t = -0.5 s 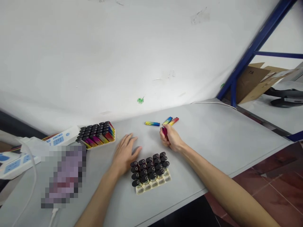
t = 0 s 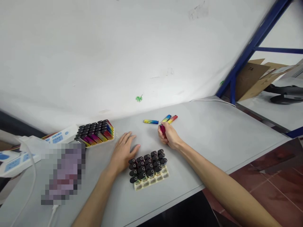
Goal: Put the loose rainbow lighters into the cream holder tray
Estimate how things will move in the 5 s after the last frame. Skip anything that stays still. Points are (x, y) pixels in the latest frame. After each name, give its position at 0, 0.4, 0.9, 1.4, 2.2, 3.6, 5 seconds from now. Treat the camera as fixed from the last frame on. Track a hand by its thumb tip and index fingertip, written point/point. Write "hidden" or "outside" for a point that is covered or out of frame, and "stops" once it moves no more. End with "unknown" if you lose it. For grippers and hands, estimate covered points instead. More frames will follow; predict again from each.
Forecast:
magenta and yellow lighter: (163, 130) (160, 131) (176, 159) (166, 165) stops
red and yellow lighter: (173, 119) (173, 119) (173, 119) (173, 119) (173, 119) (175, 128) (175, 130)
right hand: (161, 122)/(162, 133) (160, 123)/(157, 131) (178, 161)/(179, 155) (168, 172)/(167, 164) (175, 174)/(167, 169) (170, 130)/(170, 125) (174, 120)/(173, 133)

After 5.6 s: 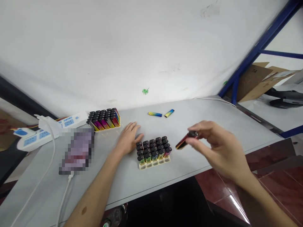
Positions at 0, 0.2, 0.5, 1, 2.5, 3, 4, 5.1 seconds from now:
red and yellow lighter: (186, 140) (153, 167) (143, 165) stops
blue and yellow lighter: (155, 114) (155, 114) (155, 114) (155, 114) (173, 121) (173, 121) (157, 163) (149, 162)
right hand: (185, 142)/(185, 135) (156, 174)/(154, 165) (144, 171)/(143, 166) (153, 139)/(153, 143) (172, 113)/(174, 123) (171, 115)/(173, 124) (159, 169)/(158, 163) (167, 113)/(167, 113)

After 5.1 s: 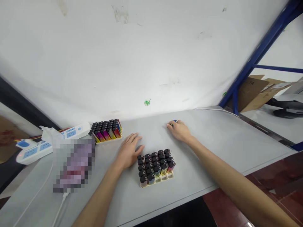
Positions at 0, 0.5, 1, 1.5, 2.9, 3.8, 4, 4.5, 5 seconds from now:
blue and yellow lighter: (174, 122) (174, 125) (179, 127) (178, 126) (161, 176) (142, 132) stops
cream holder tray with lighters: (156, 168) (156, 168) (156, 168) (156, 168) (156, 168) (151, 158) (147, 140) (144, 128) (140, 126)
left hand: (143, 145)/(142, 138) (143, 144)/(142, 138) (143, 144)/(142, 138) (143, 143)/(142, 137) (142, 144)/(143, 139) (139, 143)/(142, 139) (129, 135)/(131, 136) (117, 135)/(100, 130) (135, 139)/(135, 141)
right hand: (170, 123)/(170, 124) (174, 128)/(172, 123) (178, 121)/(180, 131) (179, 119)/(181, 132) (162, 181)/(163, 178) (143, 173)/(142, 145) (139, 151)/(141, 130) (136, 135)/(136, 119) (133, 134)/(133, 115)

